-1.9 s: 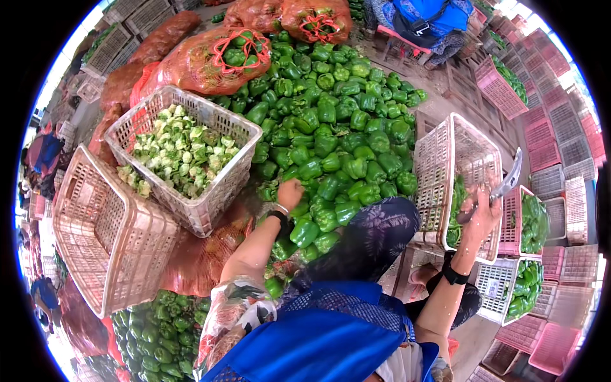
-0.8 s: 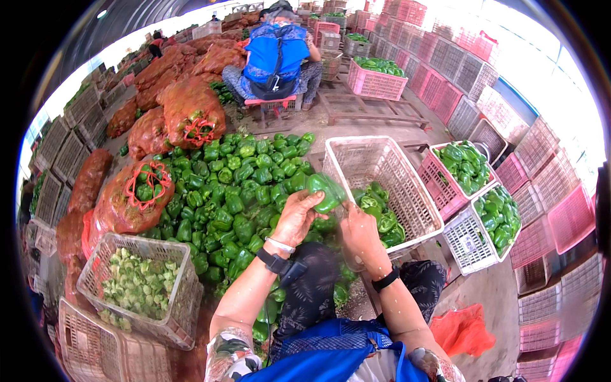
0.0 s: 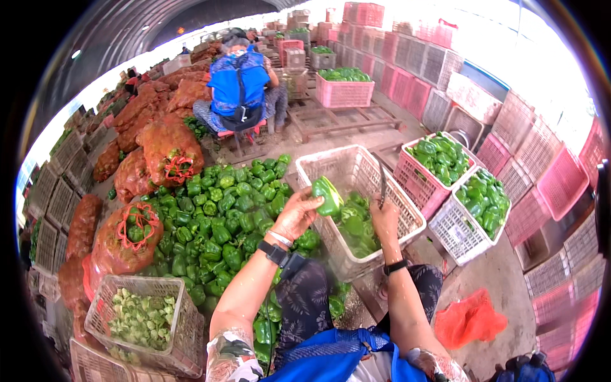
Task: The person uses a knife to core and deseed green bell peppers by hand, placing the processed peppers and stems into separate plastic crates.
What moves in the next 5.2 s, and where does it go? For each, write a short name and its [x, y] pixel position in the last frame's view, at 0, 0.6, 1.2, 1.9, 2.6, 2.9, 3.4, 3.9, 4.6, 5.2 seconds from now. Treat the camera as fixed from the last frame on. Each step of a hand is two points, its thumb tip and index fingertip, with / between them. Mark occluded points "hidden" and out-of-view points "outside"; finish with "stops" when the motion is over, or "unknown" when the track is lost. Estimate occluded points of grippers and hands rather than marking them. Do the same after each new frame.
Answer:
curved knife: [382, 186] [362, 202] [392, 199] [218, 207] [345, 201] [363, 196] [390, 201] [339, 227] hidden hidden
green bell pepper: [327, 197] [340, 217] [355, 208] hidden hidden hidden hidden hidden hidden hidden
green bell pepper: hidden hidden hidden hidden hidden hidden [299, 297] [272, 242] [337, 197] [330, 192]
left hand: [323, 198]/[325, 189] [344, 209]/[343, 206] [354, 205]/[347, 194] [271, 295]/[264, 292] [264, 264]/[263, 267] [295, 297]/[288, 289] [299, 300]/[294, 286] [271, 248]/[265, 237] [344, 208]/[325, 189] [332, 195]/[329, 180]
right hand: [373, 207]/[378, 204] [347, 226]/[347, 216] [374, 206]/[375, 209] [224, 247]/[212, 226] [339, 224]/[333, 215] [355, 220]/[349, 210] [379, 222]/[374, 213] [340, 239]/[335, 227] [356, 220]/[358, 213] [381, 222]/[383, 224]

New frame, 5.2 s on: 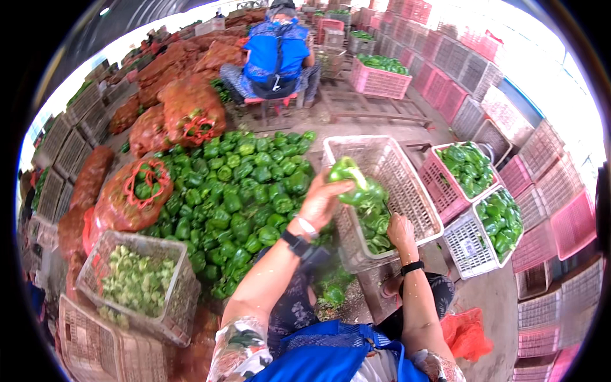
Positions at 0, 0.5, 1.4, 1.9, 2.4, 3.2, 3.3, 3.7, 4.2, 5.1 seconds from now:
curved knife: hidden [378, 188] [378, 205] [416, 207] [422, 207] [412, 202] [411, 199] [403, 196] [420, 195] [338, 172]
green bell pepper: [349, 180] [363, 214] [356, 209] [368, 199] [395, 209] [381, 210] [383, 205] [383, 209] [384, 203] hidden
left hand: [352, 184]/[350, 167] [360, 196]/[365, 191] [365, 220]/[350, 193] [373, 194]/[360, 180] [394, 208]/[391, 200] [384, 204]/[381, 198] [384, 202]/[381, 196] [388, 204]/[383, 200] [385, 195]/[385, 195] [253, 292]/[248, 281]
right hand: [391, 219]/[393, 221] [366, 213]/[367, 209] [366, 221]/[361, 219] [403, 213]/[397, 208] [400, 210]/[402, 205] [394, 208]/[395, 211] [387, 213]/[391, 210] [390, 215]/[394, 205] [407, 202]/[398, 203] [321, 192]/[318, 184]

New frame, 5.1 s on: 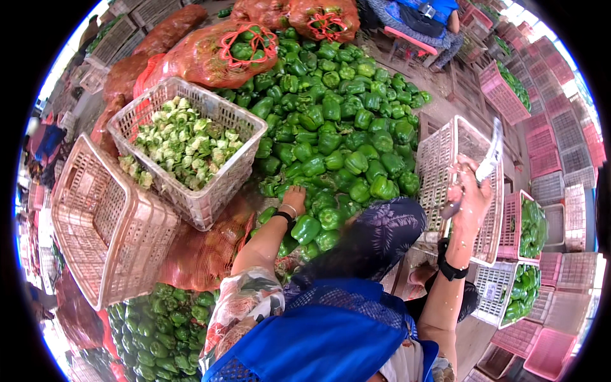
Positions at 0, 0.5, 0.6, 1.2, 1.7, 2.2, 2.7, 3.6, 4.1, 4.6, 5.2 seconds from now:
curved knife: [487, 164] [469, 191] hidden hidden hidden [498, 212] [488, 205] [483, 216] [501, 234] [500, 238] [488, 225]
green bell pepper: hidden [351, 154] [395, 144] [478, 185] [481, 179] [478, 193] [479, 189] [465, 204] [470, 211] hidden hidden
pale pepper core: hidden hidden hidden hidden hidden hidden hidden hidden [487, 225] [487, 222] [475, 219]
left hand: [301, 205]/[303, 191] [340, 146]/[341, 146] [388, 143]/[387, 132] [469, 203]/[480, 165] [480, 186]/[481, 162] [477, 191]/[484, 178] [471, 197]/[482, 170] [469, 202]/[474, 193] [484, 200]/[486, 174] [481, 219]/[482, 216] [470, 216]/[473, 211]
right hand: [464, 168]/[462, 158] [454, 202]/[453, 191] [436, 202]/[438, 188] [455, 203]/[456, 198] [452, 218]/[452, 216] [483, 209]/[485, 206] [478, 204]/[481, 201] [466, 218]/[467, 209] [489, 230]/[488, 228] [489, 222]/[487, 223] [480, 231]/[476, 218]

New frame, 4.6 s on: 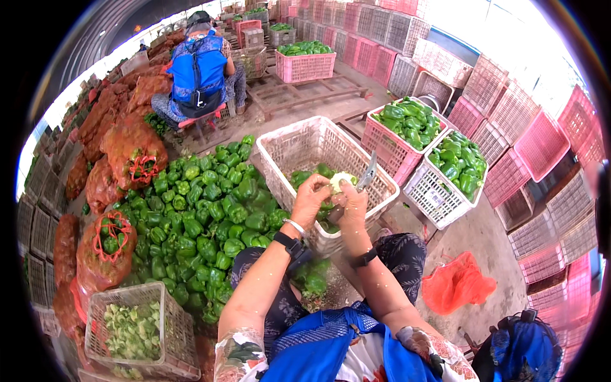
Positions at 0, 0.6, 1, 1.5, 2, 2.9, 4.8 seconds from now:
curved knife: [366, 177] [345, 182] [351, 184] [371, 176] [357, 178] [186, 181] hidden
pale pepper core: [341, 182] [329, 193] [333, 198] [355, 184] [346, 187] hidden hidden
left hand: [332, 188]/[330, 185] [321, 198]/[320, 191] [326, 200]/[325, 197] [325, 188]/[323, 179] [342, 194]/[337, 191] [228, 229]/[222, 217] [290, 203]/[283, 182]
right hand: [342, 181]/[342, 182] [340, 197]/[333, 189] [332, 203]/[334, 199] [367, 180]/[360, 183] [347, 188]/[347, 186] [184, 212]/[178, 197] [314, 210]/[316, 205]

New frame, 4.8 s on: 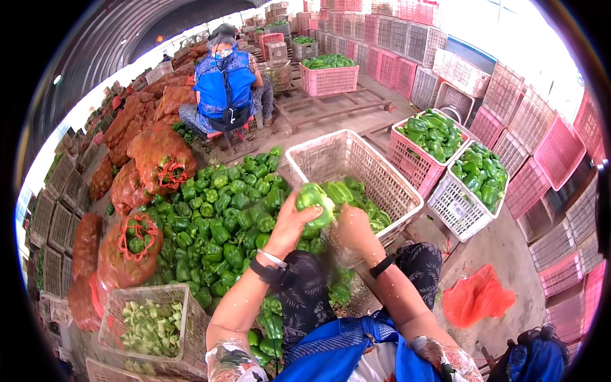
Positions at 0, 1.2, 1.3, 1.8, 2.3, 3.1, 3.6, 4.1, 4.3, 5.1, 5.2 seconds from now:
curved knife: hidden hidden hidden hidden [407, 196] [401, 205] [330, 167] [316, 193] [311, 202] [340, 181] [344, 179]
green bell pepper: [314, 205] [338, 213] [338, 213] [339, 212] [350, 207] hidden hidden hidden hidden hidden hidden
green bell pepper: hidden hidden hidden hidden hidden [315, 229] [304, 222] [264, 201] [292, 188] [342, 186] [344, 191]
pale pepper core: hidden hidden hidden hidden [382, 202] [384, 212] [310, 179] hidden hidden hidden hidden
left hand: [323, 210]/[316, 190] [333, 215]/[335, 201] [333, 214]/[334, 201] [337, 210]/[340, 198] [343, 193]/[329, 175] [312, 235]/[313, 221] [310, 226]/[301, 220] [251, 207]/[265, 197] [275, 192]/[289, 184] [331, 185]/[339, 185] [330, 187]/[338, 187]
right hand: [344, 219]/[346, 214] [337, 220]/[347, 192] [337, 220]/[348, 191] [341, 212]/[350, 186] [392, 198]/[388, 195] [383, 212]/[388, 204] [315, 186]/[315, 184] [310, 218]/[303, 205] [325, 217]/[321, 202] [354, 202]/[358, 195] [356, 203]/[359, 194]

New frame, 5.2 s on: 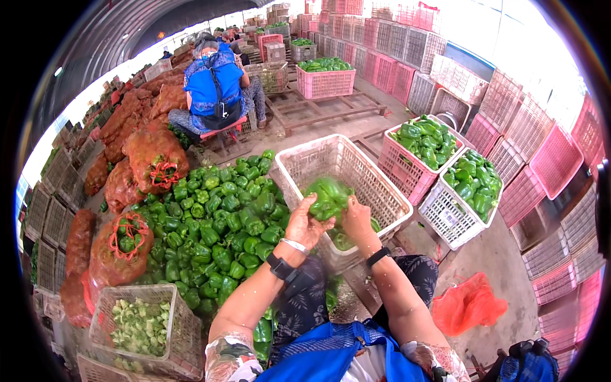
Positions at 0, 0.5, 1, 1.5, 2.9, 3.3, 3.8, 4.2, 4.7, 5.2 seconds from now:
curved knife: [327, 186] [343, 175] [343, 194] [354, 191] [317, 223] [309, 219] [361, 202] [275, 201] [273, 183] [367, 189]
green bell pepper: [327, 198] [314, 204] [325, 208] [334, 205] [302, 194] [299, 190] [326, 212] hidden hidden hidden
pale pepper core: hidden hidden hidden hidden hidden hidden [368, 176] [266, 165] hidden hidden
left hand: [312, 194]/[321, 195] [301, 195]/[309, 195] [319, 196]/[323, 194] [337, 202]/[329, 185] [287, 187]/[291, 194] [296, 200]/[289, 195] [326, 198]/[316, 177] [267, 258]/[264, 251] [231, 307]/[230, 305] [246, 283]/[235, 277]
right hand: [340, 210]/[343, 201] [337, 197]/[339, 193] [335, 206]/[336, 200] [341, 209]/[341, 206] [307, 188]/[310, 186] [305, 189]/[304, 189] [364, 189]/[370, 174] [261, 178]/[265, 167] [259, 204]/[257, 180] [366, 203]/[363, 193]

